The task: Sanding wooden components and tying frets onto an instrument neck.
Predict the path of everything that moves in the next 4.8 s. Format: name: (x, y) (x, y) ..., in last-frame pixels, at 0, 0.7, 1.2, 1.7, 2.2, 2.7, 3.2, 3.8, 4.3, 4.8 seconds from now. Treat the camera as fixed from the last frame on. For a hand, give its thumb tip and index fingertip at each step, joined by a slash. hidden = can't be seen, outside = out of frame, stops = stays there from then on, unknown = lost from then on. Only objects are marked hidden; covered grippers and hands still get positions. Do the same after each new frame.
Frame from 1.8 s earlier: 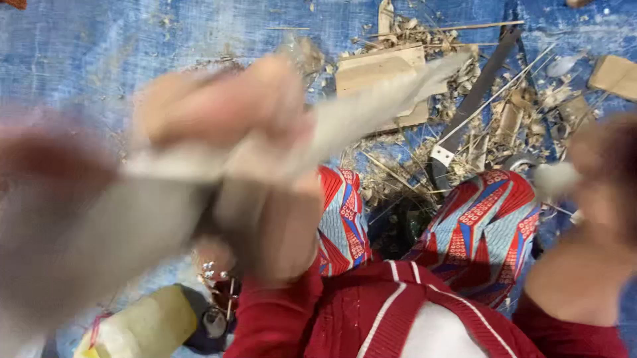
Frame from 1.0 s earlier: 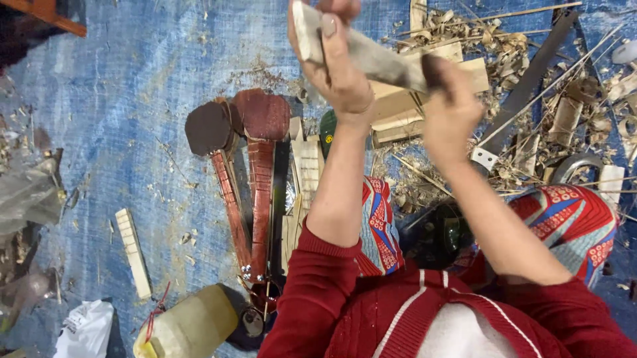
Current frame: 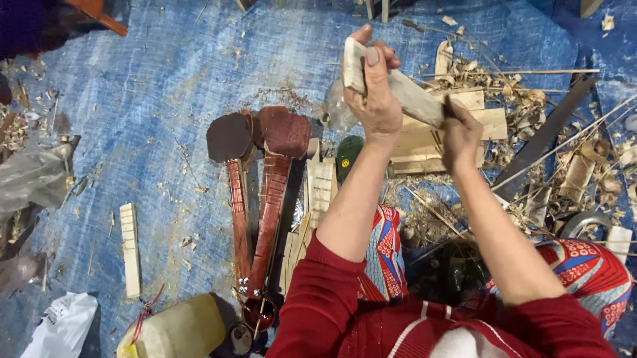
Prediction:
long pale wooden slat: (400, 89) (397, 91) (406, 93) (402, 96) (403, 95) (412, 92) (419, 95) (414, 94) (396, 109) (400, 101)
dark red sandpaper piece: (449, 107) (424, 104) (455, 115) (454, 114) (423, 105) (427, 102) (445, 110) (477, 107) (468, 143) (448, 130)
left hand: (372, 55)/(370, 30) (368, 59)/(366, 36) (381, 60)/(378, 35) (372, 63)/(369, 38) (366, 65)/(364, 37) (388, 70)/(391, 36) (391, 69)/(390, 37) (374, 70)/(378, 58) (347, 62)/(324, 46) (353, 68)/(354, 41)
right hand: (441, 113)/(445, 97) (427, 120)/(426, 94) (451, 125)/(454, 107) (449, 126)/(449, 115) (424, 120)/(425, 100) (429, 124)/(430, 96) (447, 122)/(446, 102) (476, 117)/(482, 95) (469, 154)/(469, 138) (450, 134)/(448, 124)

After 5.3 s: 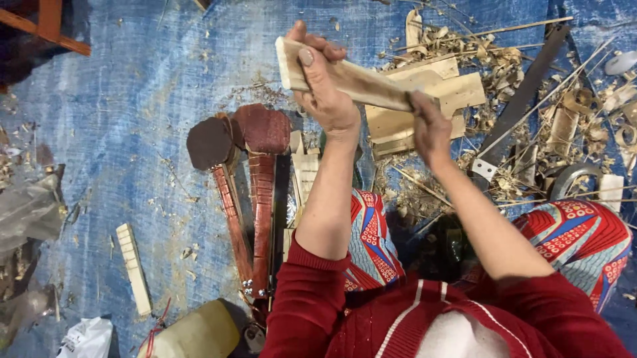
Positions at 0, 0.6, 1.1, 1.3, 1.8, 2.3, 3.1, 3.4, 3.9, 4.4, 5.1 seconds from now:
long pale wooden slat: (360, 84) (366, 82) (380, 88) (380, 92) (390, 92) (375, 82) (360, 79) (375, 70) (365, 72) (353, 70) (362, 63)
dark red sandpaper piece: (414, 101) (422, 91) (414, 94) (435, 109) (432, 109) (411, 97) (426, 102) (414, 89) (446, 105) (434, 88) (436, 120)
left hand: (305, 54)/(300, 26) (321, 47)/(310, 20) (369, 72)/(363, 49) (372, 68)/(362, 51) (388, 67)/(378, 44) (349, 53)/(321, 26) (318, 52)/(313, 27) (349, 70)/(318, 14) (351, 57)/(304, 30) (336, 45)/(291, 46) (267, 55)/(281, 32)
right hand: (410, 110)/(407, 94) (413, 109)/(414, 88) (417, 114)/(415, 83) (437, 122)/(434, 100) (428, 124)/(434, 96) (410, 120)/(409, 94) (425, 116)/(417, 95) (412, 109)/(411, 86) (450, 113)/(460, 98) (432, 102)/(430, 84) (451, 127)/(464, 122)

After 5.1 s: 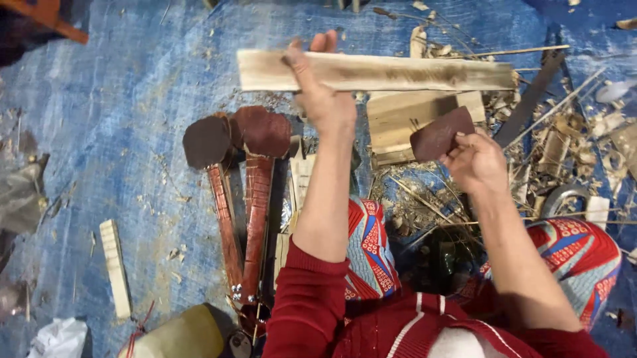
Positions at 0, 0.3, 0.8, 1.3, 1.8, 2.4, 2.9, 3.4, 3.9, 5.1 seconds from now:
long pale wooden slat: (376, 74) (456, 87) (565, 88) (482, 122) (388, 92) (384, 94) (353, 93) (357, 90) (394, 80) (462, 116)
dark red sandpaper piece: (441, 134) (471, 133) (520, 118) (458, 136) (443, 113) (440, 118) (425, 114) (427, 109) (434, 110) (505, 80)
left hand: (286, 57)/(298, 37) (297, 54)/(309, 46) (452, 119)/(439, 117) (503, 140)/(483, 59) (367, 58)/(363, 43) (356, 65)/(353, 49) (321, 88)/(313, 52) (324, 60)/(316, 48) (388, 57)/(354, 19) (462, 124)/(477, 62)
right hand: (455, 142)/(469, 139) (498, 126)/(501, 114) (563, 102)/(593, 69) (470, 148)/(494, 87) (443, 118)/(443, 102) (437, 133)/(436, 107) (425, 122)/(420, 109) (425, 112)/(426, 101) (430, 123)/(434, 103) (483, 140)/(486, 119)

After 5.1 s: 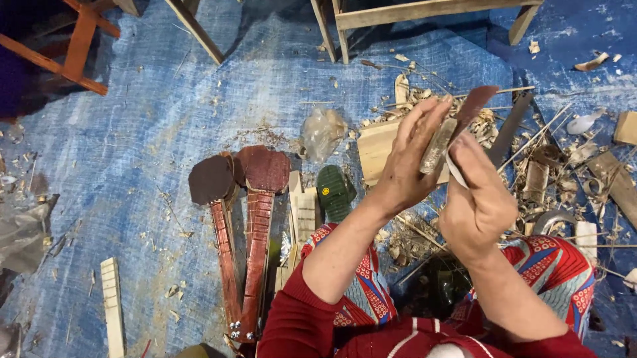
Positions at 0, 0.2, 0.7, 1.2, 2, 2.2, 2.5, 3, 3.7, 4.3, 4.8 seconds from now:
long pale wooden slat: (439, 147) (426, 133) (385, 131) (373, 136) (378, 139) (380, 138) (382, 138) (377, 134) (368, 129) (374, 134) (374, 138)
dark red sandpaper piece: (468, 117) (442, 116) (395, 132) (397, 138) (413, 140) (431, 140) (408, 138) (420, 140) (403, 153) (413, 166) (415, 176)
left hand: (442, 155)/(446, 103) (427, 154)/(435, 94) (371, 137)/(379, 93) (353, 126)/(358, 96) (354, 130)/(364, 98) (353, 131)/(364, 98) (360, 133)/(368, 102) (364, 137)/(351, 104) (350, 116)/(341, 85) stops
right hand: (457, 166)/(456, 148) (436, 148)/(426, 135) (396, 177)/(380, 154) (402, 163)/(393, 142) (408, 148)/(405, 139) (433, 160)/(428, 141) (404, 148)/(408, 137) (430, 162)/(419, 146) (403, 171)/(403, 148) (412, 171)/(410, 159) (414, 187)/(406, 176)

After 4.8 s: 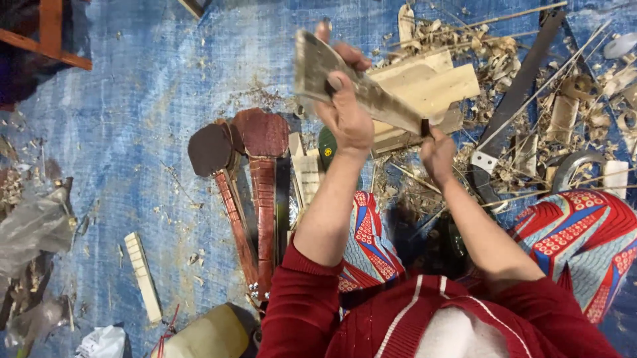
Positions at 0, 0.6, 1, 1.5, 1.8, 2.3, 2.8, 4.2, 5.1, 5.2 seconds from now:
long pale wooden slat: (366, 93) (348, 86) (348, 82) (347, 83) (346, 84) (336, 76) (344, 78) (367, 84) (354, 86) (346, 88)
dark red sandpaper piece: (425, 127) (400, 94) (369, 81) (398, 88) (397, 86) (389, 89) (416, 100) (409, 97) (378, 92) (386, 95)
left hand: (336, 74)/(325, 32) (306, 72)/(286, 41) (320, 71)/(297, 32) (317, 65)/(295, 34) (310, 64)/(293, 35) (289, 88)/(271, 26) (302, 73)/(296, 42) (349, 63)/(311, 35) (339, 63)/(333, 45) (321, 64)/(317, 46)
right hand: (424, 140)/(414, 128) (408, 117)/(392, 92) (380, 115)/(368, 88) (400, 103)/(391, 85) (395, 96)/(389, 86) (401, 106)/(390, 90) (415, 108)/(415, 92) (412, 104)/(406, 95) (385, 119)/(376, 101) (389, 108)/(385, 98)

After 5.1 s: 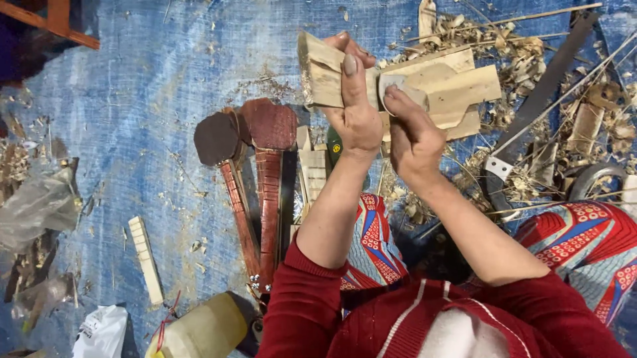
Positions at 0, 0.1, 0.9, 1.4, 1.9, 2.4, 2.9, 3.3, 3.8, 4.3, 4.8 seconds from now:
long pale wooden slat: (366, 86) (358, 87) (351, 88) (345, 79) (362, 70) (362, 77) (354, 85) (352, 85) (350, 87) (359, 89) (359, 91)
dark red sandpaper piece: (390, 92) (398, 93) (432, 100) (389, 83) (453, 98) (441, 97) (438, 95) (386, 89) (397, 89) (426, 91) (431, 93)
left hand: (352, 61)/(346, 41) (332, 61)/(329, 41) (310, 69)/(295, 37) (301, 86)/(288, 44) (316, 60)/(289, 49) (297, 60)/(276, 32) (293, 68)/(268, 42) (298, 63)/(263, 40) (299, 63)/(269, 40) (314, 64)/(290, 39) (314, 65)/(296, 40)
right hand: (396, 119)/(388, 101) (400, 107)/(396, 97) (428, 102)/(421, 99) (399, 113)/(390, 95) (463, 102)/(467, 92) (455, 94)/(454, 90) (441, 102)/(449, 81) (386, 106)/(385, 91) (400, 103)/(391, 91) (426, 97)/(419, 84) (425, 89)/(425, 82)

